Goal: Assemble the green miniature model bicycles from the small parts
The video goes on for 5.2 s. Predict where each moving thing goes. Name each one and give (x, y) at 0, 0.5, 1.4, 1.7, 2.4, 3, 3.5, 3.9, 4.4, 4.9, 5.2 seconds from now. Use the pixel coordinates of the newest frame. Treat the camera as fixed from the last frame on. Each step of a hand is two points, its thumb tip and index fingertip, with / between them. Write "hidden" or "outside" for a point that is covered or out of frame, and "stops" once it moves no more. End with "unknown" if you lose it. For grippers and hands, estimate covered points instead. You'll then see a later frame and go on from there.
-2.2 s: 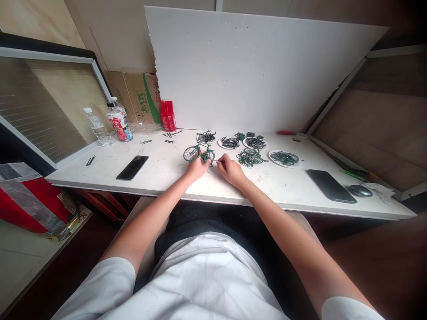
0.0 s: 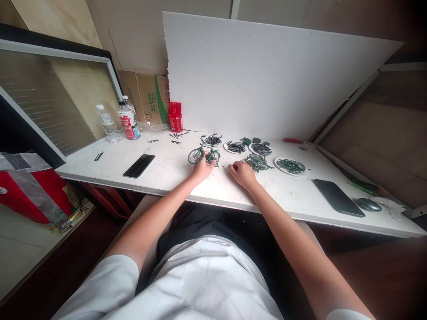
green miniature model bicycle: (204, 156) (210, 158) (215, 152) (204, 148) (205, 147) (209, 149) stops
left hand: (215, 160)/(211, 156) (221, 164)/(217, 157) (223, 158)/(218, 159) (213, 154)/(208, 154) (211, 156)/(208, 155) (217, 159)/(212, 157) stops
right hand: (230, 165)/(233, 171) (227, 160)/(226, 162) (223, 165)/(221, 163) (220, 168)/(219, 167) (214, 176)/(212, 177) (215, 175)/(214, 175) (217, 174)/(218, 173) (222, 172)/(221, 173) (219, 173)/(218, 174) stops

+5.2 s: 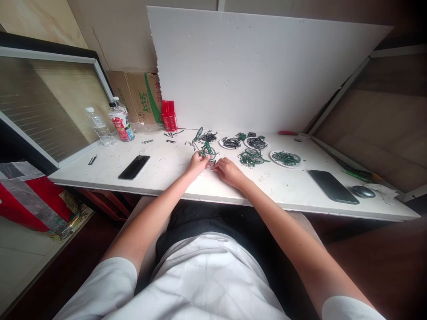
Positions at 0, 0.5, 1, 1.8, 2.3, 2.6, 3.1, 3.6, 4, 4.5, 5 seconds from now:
right hand: (216, 169)/(214, 171) (219, 163)/(220, 166) (218, 163)/(219, 166) (217, 164)/(218, 168) (219, 162)/(220, 166) (219, 158)/(222, 162) (219, 158)/(219, 159) (217, 159)/(218, 160) (220, 156)/(222, 158) (221, 156)/(221, 156) (220, 156)/(221, 160)

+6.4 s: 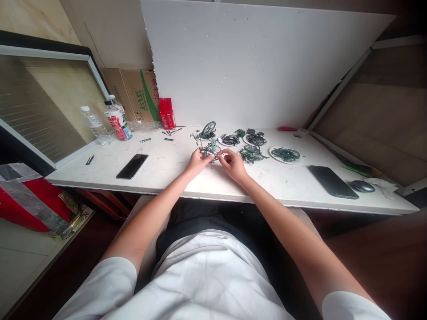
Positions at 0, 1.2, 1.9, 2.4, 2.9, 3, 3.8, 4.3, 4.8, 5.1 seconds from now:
green miniature model bicycle: (209, 143) (210, 145) (210, 143) (210, 143) (209, 143) (209, 143) (209, 142) (203, 140) (182, 136) (183, 137)
left hand: (217, 155)/(209, 152) (218, 154)/(211, 151) (219, 154)/(211, 151) (218, 155)/(212, 152) (218, 156)/(213, 151) (218, 156)/(213, 151) (218, 157)/(212, 151) (212, 152)/(207, 149) (194, 145)/(189, 144) (195, 145)/(191, 145)
right hand: (217, 155)/(218, 157) (217, 156)/(218, 158) (218, 156)/(219, 158) (219, 156)/(219, 156) (219, 156)/(220, 157) (218, 156)/(220, 157) (218, 157)/(218, 157) (221, 156)/(221, 153) (209, 160)/(208, 160) (206, 156)/(204, 158)

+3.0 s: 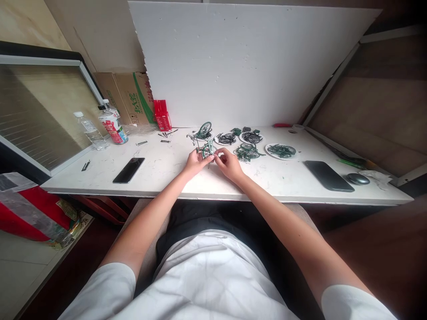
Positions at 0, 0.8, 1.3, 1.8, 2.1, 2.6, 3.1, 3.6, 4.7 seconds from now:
green miniature model bicycle: (205, 143) (204, 142) (199, 140) (178, 138) (179, 139) (180, 139) (189, 138) (200, 143) (205, 145)
left hand: (214, 156)/(209, 151) (214, 157)/(208, 151) (208, 152)/(203, 149) (190, 146)/(185, 145) (191, 146)/(187, 146) (193, 147)/(187, 147) (200, 147)/(198, 146) (212, 154)/(206, 150) (217, 160)/(208, 155)
right hand: (214, 156)/(216, 157) (214, 157)/(215, 157) (217, 156)/(217, 153) (206, 160)/(205, 160) (203, 157)/(200, 158) (201, 158)/(201, 159) (214, 153)/(216, 155) (220, 151)/(221, 153) (217, 153)/(217, 155)

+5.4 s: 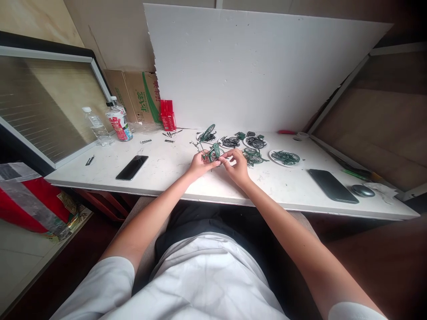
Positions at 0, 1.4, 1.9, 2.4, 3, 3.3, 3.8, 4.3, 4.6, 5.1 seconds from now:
green miniature model bicycle: (210, 148) (210, 149) (209, 149) (209, 149) (209, 148) (200, 143) stops
small dark screwdriver: (212, 165) (212, 165) (212, 165) (212, 165) (212, 165) (212, 165) (214, 166) (216, 164) (217, 162) (221, 155)
left hand: (221, 163)/(212, 157) (221, 162)/(212, 157) (219, 160)/(212, 157) (219, 161)/(210, 157) (218, 159)/(209, 156) (210, 153)/(202, 151) stops
right hand: (220, 156)/(222, 159) (219, 157)/(220, 160) (219, 158)/(219, 160) (218, 160)/(220, 162) (223, 155)/(223, 159) (220, 167)/(213, 164) (220, 169)/(210, 168) (220, 168)/(217, 169) (224, 163)/(219, 164) (224, 155)/(221, 155)

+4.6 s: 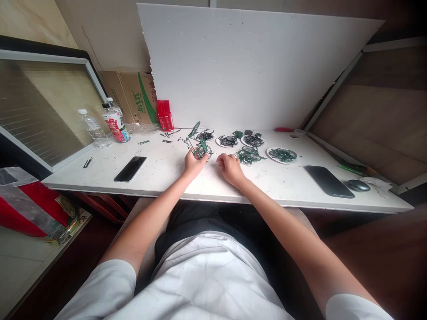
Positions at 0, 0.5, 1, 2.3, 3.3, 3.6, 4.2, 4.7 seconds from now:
right hand: (222, 162)/(217, 163) (221, 154)/(219, 154) (219, 156)/(216, 156) (217, 155)/(219, 164) stops

